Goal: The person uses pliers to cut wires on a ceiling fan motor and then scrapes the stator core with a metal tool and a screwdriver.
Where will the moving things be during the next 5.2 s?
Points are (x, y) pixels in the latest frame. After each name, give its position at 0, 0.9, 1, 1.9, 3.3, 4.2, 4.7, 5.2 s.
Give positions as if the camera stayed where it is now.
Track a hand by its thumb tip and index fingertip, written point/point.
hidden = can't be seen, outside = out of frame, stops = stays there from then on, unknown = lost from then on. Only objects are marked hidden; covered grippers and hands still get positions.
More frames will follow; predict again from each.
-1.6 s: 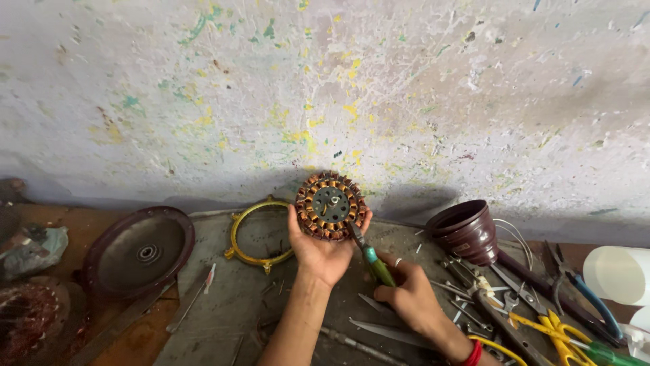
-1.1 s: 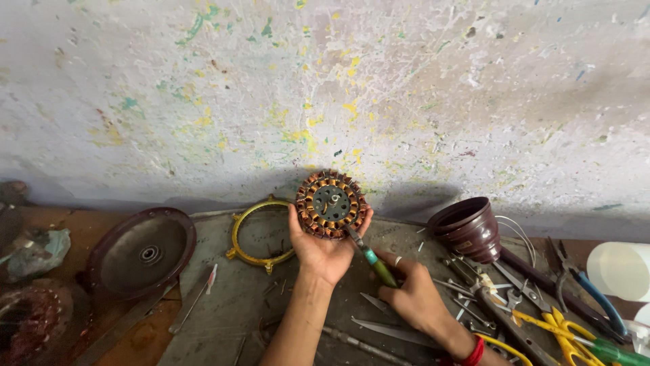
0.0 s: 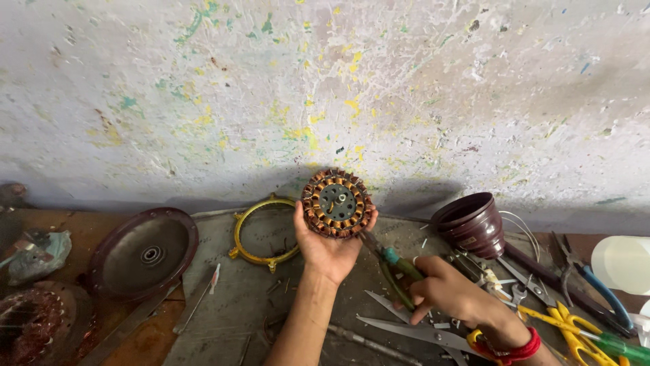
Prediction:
copper-wound fan motor stator: (336, 203) (345, 200) (336, 199) (343, 203) (317, 189) (328, 201) stops
green-handled cutting pliers: (391, 262) (389, 259) (385, 259) (382, 266) (366, 254) (376, 259) (376, 263) (378, 268)
left hand: (297, 202)/(336, 183) (310, 199)/(346, 182) (298, 199)/(341, 181) (307, 197)/(353, 188) (274, 194)/(321, 174) (290, 200)/(334, 184) (281, 203)/(335, 182) (285, 202)/(340, 183)
right hand: (411, 288)/(399, 282) (410, 280)/(408, 277) (403, 281)/(405, 278) (397, 299)/(392, 270) (378, 291)/(371, 287) (366, 286)/(386, 296) (387, 296)/(392, 292) (386, 306)/(387, 292)

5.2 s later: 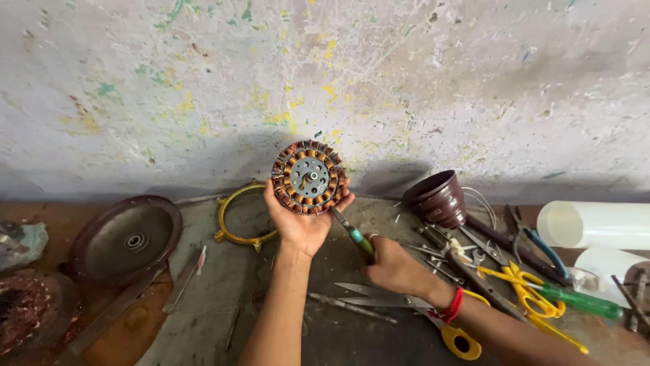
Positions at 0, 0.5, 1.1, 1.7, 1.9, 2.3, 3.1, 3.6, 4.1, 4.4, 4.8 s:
copper-wound fan motor stator: (309, 178) (320, 175) (323, 176) (307, 173) (307, 176) (303, 179) (313, 177) (299, 171) (294, 177) (305, 178) (317, 178)
green-handled cutting pliers: (357, 237) (366, 238) (370, 233) (361, 229) (362, 229) (358, 233) (359, 228) (356, 222) (353, 227) (357, 226) (360, 227)
left hand: (267, 180)/(319, 160) (277, 175)/(330, 158) (284, 175)/(337, 164) (264, 177)/(319, 156) (262, 179)/(313, 157) (263, 182)/(311, 163) (276, 176)/(326, 165) (255, 181)/(303, 158) (255, 183)/(305, 162) (269, 180)/(316, 166) (284, 179)/(324, 165)
right hand: (367, 269)/(367, 258) (385, 266)/(386, 259) (386, 257)/(382, 265) (356, 273)/(375, 261) (374, 255)/(374, 250) (371, 253)/(373, 250) (350, 263)/(369, 261) (369, 243)/(366, 231) (375, 248)/(375, 249) (376, 251)/(371, 251) (355, 255)/(369, 260)

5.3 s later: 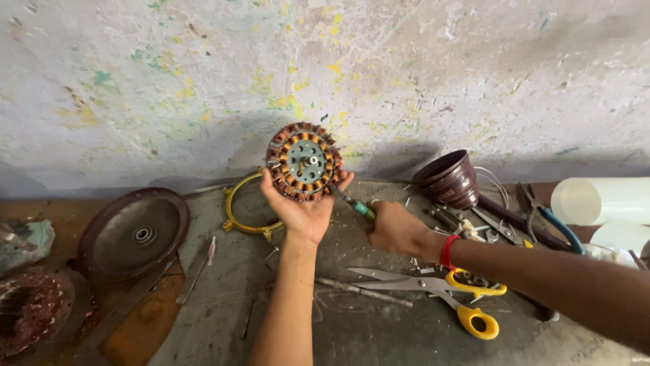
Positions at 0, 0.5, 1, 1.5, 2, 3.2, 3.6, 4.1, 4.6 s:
copper-wound fan motor stator: (304, 162) (294, 163) (304, 167) (323, 161) (369, 202) stops
green-handled cutting pliers: (361, 208) (354, 204) (369, 213) (417, 169) (433, 165) (395, 187) (402, 197) (424, 189) (424, 189)
left hand: (263, 171)/(313, 146) (249, 179)/(301, 140) (261, 177)/(313, 150) (290, 169)/(322, 149) (381, 218)/(347, 172) (286, 161)/(307, 173) (302, 161)/(324, 148) (301, 159)/(318, 156) (296, 162)/(314, 160)
right hand: (369, 234)/(373, 226) (372, 217)/(366, 193) (377, 245)/(366, 235) (401, 199)/(388, 181) (412, 184)/(414, 167) (397, 203)/(407, 175) (406, 186)/(406, 182) (402, 181)/(400, 171) (398, 168)/(397, 152)

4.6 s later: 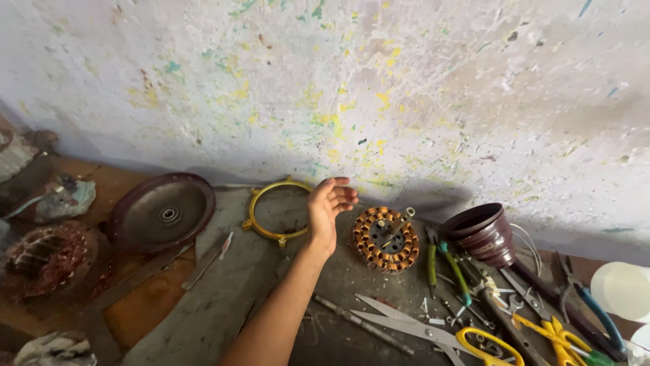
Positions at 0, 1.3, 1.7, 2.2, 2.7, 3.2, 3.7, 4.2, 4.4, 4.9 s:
left hand: (330, 181)/(348, 183) (417, 224)/(389, 198) (394, 206)/(376, 191) (392, 205)/(378, 199) (394, 209)/(379, 196) (353, 186)/(356, 202) (343, 196)/(349, 196) (345, 192)/(348, 188) (343, 186)/(343, 184) (366, 196)/(367, 195)
right hand: (431, 208)/(432, 192) (419, 225)/(421, 194) (428, 242)/(451, 255) (433, 243)/(437, 238) (440, 228)/(439, 228) (428, 235)/(430, 248) (430, 235)/(427, 243) (530, 309)/(519, 287) (530, 308)/(517, 292) (519, 300)/(495, 290)

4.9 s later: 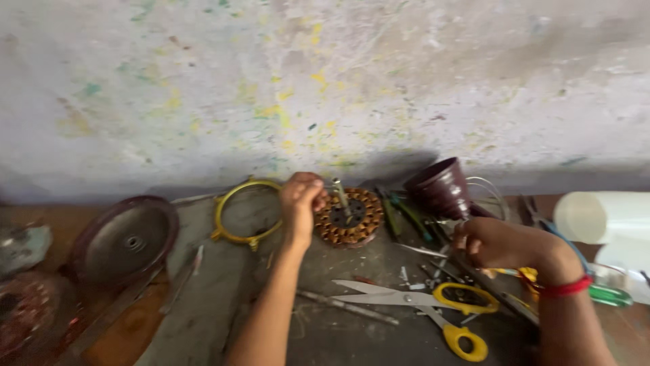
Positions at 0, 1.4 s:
long green-handled screwdriver: (589, 293) (494, 179)
left hand: (317, 184)/(318, 183) (365, 202)/(351, 202)
right hand: (478, 255)/(456, 250) (538, 169)/(540, 157)

